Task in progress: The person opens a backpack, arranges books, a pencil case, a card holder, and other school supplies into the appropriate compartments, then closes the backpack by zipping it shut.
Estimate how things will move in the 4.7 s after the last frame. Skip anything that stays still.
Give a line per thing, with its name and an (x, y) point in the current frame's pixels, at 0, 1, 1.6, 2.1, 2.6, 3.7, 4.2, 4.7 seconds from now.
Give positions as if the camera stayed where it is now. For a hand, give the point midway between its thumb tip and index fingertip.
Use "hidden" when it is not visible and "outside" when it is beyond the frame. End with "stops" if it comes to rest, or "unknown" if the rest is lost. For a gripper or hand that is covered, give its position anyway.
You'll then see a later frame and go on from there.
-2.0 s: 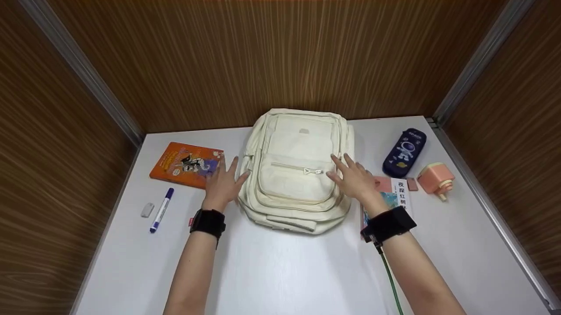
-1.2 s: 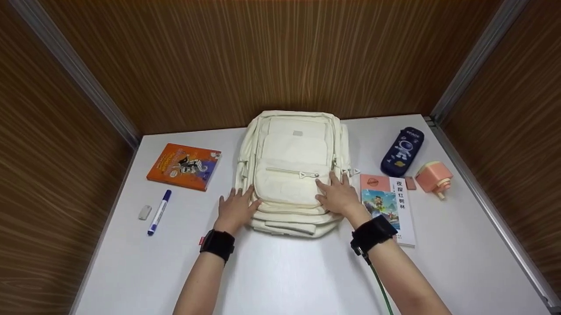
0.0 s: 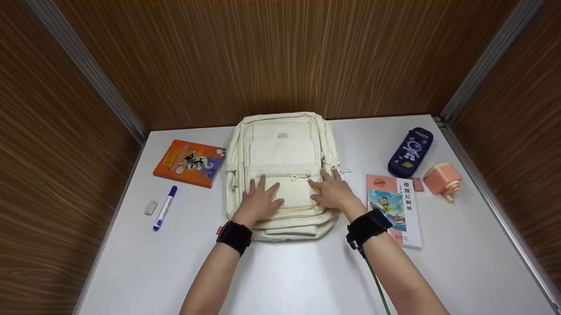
left hand: (285, 189) (288, 193) (288, 192) (288, 191) (288, 185) (289, 186) (289, 186) (299, 197)
right hand: (314, 186) (348, 170) (347, 171) (349, 170) (349, 172) (356, 195) (352, 203) (351, 198)

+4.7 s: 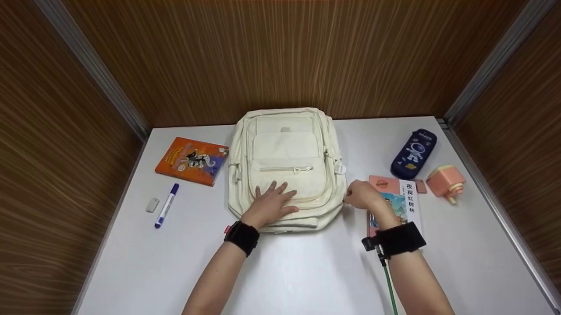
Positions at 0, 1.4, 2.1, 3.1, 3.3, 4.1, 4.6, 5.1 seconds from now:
left hand: (302, 198) (301, 191) (301, 191) (310, 213) (306, 208) (307, 209) (310, 209) (302, 209)
right hand: (354, 199) (327, 210) (316, 212) (314, 212) (312, 208) (322, 203) (320, 201) (317, 201)

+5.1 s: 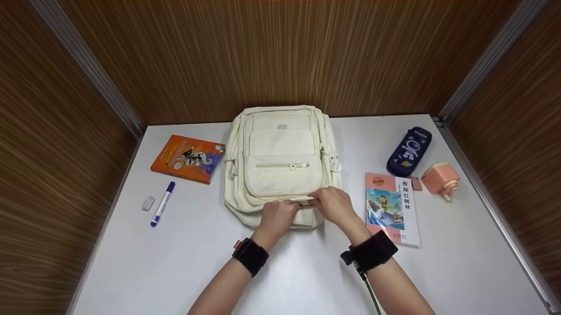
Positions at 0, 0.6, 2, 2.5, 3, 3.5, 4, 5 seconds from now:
cream backpack: (282, 167) (284, 167) (295, 167) stops
left hand: (299, 207) (282, 205) (275, 208) (268, 205) (254, 204) (245, 200) (239, 192) (240, 176)
right hand: (314, 198) (318, 193) (300, 196) (304, 194) (306, 197) (310, 206) stops

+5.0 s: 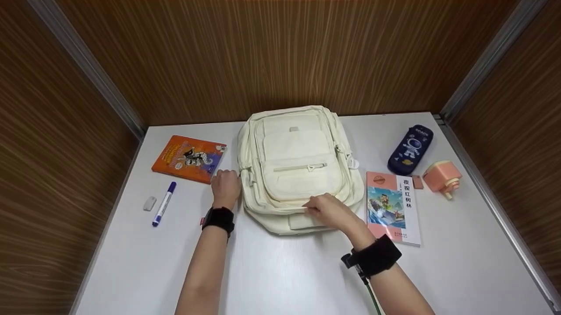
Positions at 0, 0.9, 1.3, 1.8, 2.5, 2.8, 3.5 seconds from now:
left hand: (241, 176) (291, 195) (287, 189) (282, 185) (265, 155) (254, 148) (252, 144)
right hand: (309, 208) (310, 195) (322, 190) (329, 176) (355, 155) (363, 170) (375, 196)

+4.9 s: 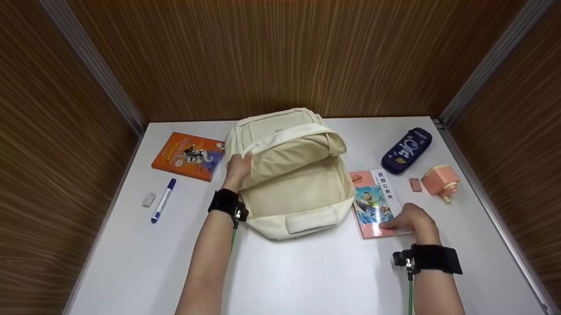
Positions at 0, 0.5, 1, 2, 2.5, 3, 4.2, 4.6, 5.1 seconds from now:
pink and white book: (378, 203) (379, 197) (390, 177) (323, 179) (315, 181) (305, 171) (291, 173) stops
left hand: (253, 154) (254, 154) (255, 141) (258, 136) (258, 134) (257, 134) (265, 140) (272, 147) (265, 142)
right hand: (396, 220) (400, 204) (414, 175) (345, 181) (336, 184) (328, 176) (342, 144) (341, 140) (335, 160)

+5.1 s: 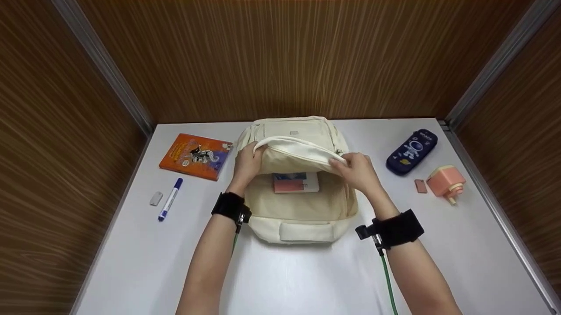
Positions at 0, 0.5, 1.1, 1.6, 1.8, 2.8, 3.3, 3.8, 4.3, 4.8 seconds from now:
orange book: (196, 157) (196, 157) (196, 157) (196, 157) (197, 155) (206, 167) stops
left hand: (271, 145) (265, 139) (252, 143) (227, 168) (227, 172) (225, 192) (208, 190) (213, 188) stops
right hand: (340, 163) (338, 157) (340, 151) (344, 154) (344, 154) (343, 158) stops

